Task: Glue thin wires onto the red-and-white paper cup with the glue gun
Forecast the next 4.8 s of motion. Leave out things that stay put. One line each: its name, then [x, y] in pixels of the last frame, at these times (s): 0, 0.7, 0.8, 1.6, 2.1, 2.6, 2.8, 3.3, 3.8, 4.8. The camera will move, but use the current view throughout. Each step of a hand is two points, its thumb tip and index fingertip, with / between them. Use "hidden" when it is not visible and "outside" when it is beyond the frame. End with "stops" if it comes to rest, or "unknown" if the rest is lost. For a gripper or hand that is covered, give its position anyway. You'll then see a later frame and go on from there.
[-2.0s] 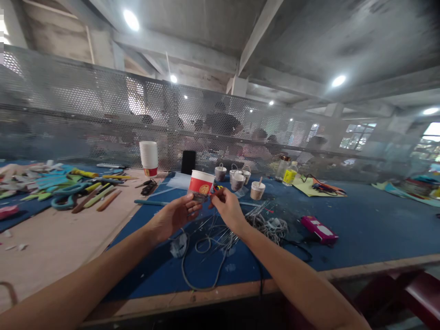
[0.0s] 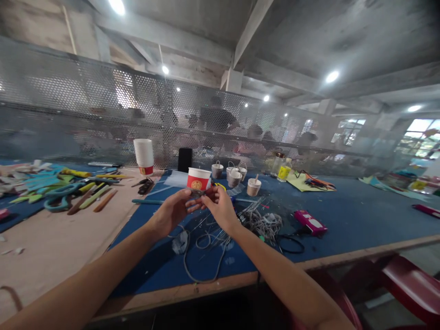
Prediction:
right hand: [202, 196]/[208, 194] [197, 205]/[199, 203] [199, 203]/[201, 202] [207, 197]/[205, 196] [210, 192]/[207, 197] [201, 202]/[200, 202] [202, 202]/[200, 202] [206, 199]/[202, 192] [199, 205]/[203, 190] [228, 204]/[238, 211]

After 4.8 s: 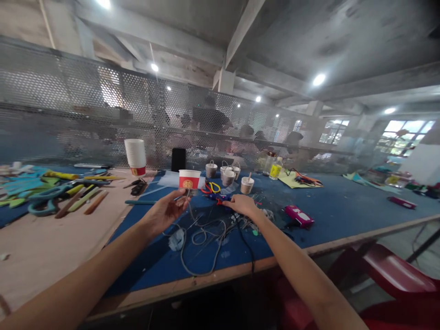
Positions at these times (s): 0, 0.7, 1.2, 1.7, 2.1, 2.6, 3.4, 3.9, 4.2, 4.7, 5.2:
blue glue gun: [225, 198] [226, 176] [222, 183] [218, 193] stops
right hand: [223, 202]/[233, 208] [227, 184]/[226, 188] [218, 194]/[216, 196] [212, 201]/[214, 205] [210, 202]/[212, 202] [211, 205]/[213, 201] [211, 204]/[216, 202] stops

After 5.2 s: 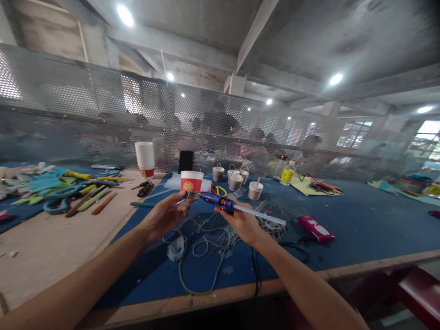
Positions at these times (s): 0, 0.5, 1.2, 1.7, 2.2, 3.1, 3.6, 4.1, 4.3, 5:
red-and-white paper cup: [191, 184] [192, 185] [191, 184] [192, 184] [194, 185] [194, 186] [195, 186] [197, 187] [197, 187] [200, 190]
blue glue gun: [219, 202] [219, 201] [234, 185] [232, 200] [230, 205] [241, 208] [241, 208] [241, 208] [241, 208] hidden
left hand: [186, 196]/[188, 193] [187, 196]/[191, 194] [185, 194]/[193, 192] [187, 196]/[193, 193] [190, 198]/[192, 196] [192, 198]/[196, 196] [191, 198]/[195, 195] [191, 199]/[197, 196] [191, 199]/[197, 197] [193, 200]/[199, 199]
right hand: [217, 209]/[222, 207] [217, 210]/[223, 207] [229, 191]/[231, 202] [226, 204]/[236, 214] [228, 201]/[234, 205] [201, 203]/[202, 204] [206, 199]/[207, 204] [210, 196]/[211, 201] stops

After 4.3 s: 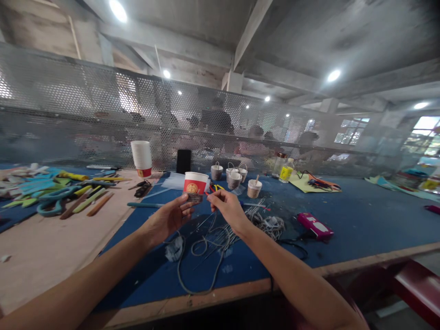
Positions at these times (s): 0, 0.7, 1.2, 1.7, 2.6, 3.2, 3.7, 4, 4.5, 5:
red-and-white paper cup: [195, 186] [198, 189] [198, 189] [199, 190] [203, 191] [203, 191] [199, 189] [199, 188] [204, 197] [205, 201]
left hand: [189, 198]/[195, 196] [190, 200]/[197, 198] [190, 200]/[196, 198] [191, 201]/[198, 199] [191, 196]/[199, 205] [199, 206]/[195, 195] [197, 204]/[191, 191] [198, 204]/[190, 191] [202, 209]/[196, 196] [204, 214]/[200, 201]
right hand: [208, 196]/[210, 201] [208, 198]/[212, 202] [207, 200]/[212, 204] [208, 201]/[213, 204] [216, 187]/[217, 184] [216, 189]/[218, 188] [213, 191]/[214, 191] [211, 196]/[213, 193] [207, 200]/[206, 198] [208, 201]/[205, 200]

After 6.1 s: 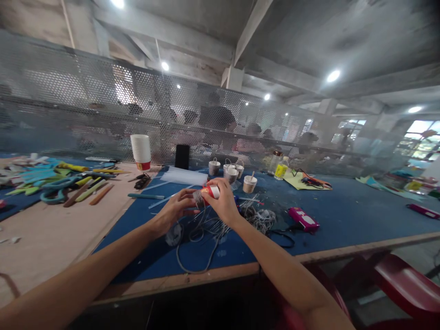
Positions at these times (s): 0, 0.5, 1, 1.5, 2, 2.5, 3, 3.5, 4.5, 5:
red-and-white paper cup: [206, 194] [205, 197] [203, 199] [203, 199] [205, 199] [199, 184] [195, 180] [196, 182] [200, 185] [199, 186]
left hand: [199, 199]/[200, 193] [200, 200]/[198, 195] [200, 198]/[197, 198] [200, 200]/[198, 201] [200, 201]/[200, 200] [191, 192]/[190, 190] [187, 189]/[188, 186] [187, 188]/[191, 188] [190, 192]/[197, 191] [194, 196]/[196, 195]
right hand: [205, 192]/[208, 186] [204, 191]/[205, 190] [205, 192]/[200, 191] [203, 194]/[196, 193] [208, 189]/[202, 188] [212, 189]/[212, 183] [195, 201]/[198, 202] [205, 196]/[208, 196] stops

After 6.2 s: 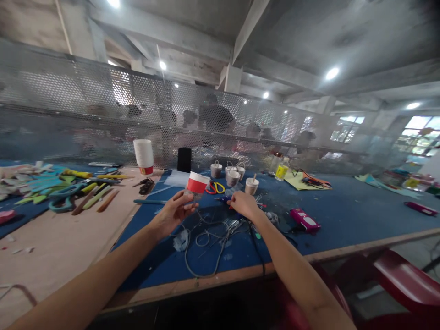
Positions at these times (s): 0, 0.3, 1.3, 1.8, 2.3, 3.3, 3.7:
blue glue gun: [232, 201] [233, 203] [230, 170] [211, 199] [208, 202] stops
right hand: [229, 200]/[232, 201] [232, 201]/[240, 200] [229, 177]/[228, 183] [207, 209]/[209, 209] [206, 211]/[210, 211] stops

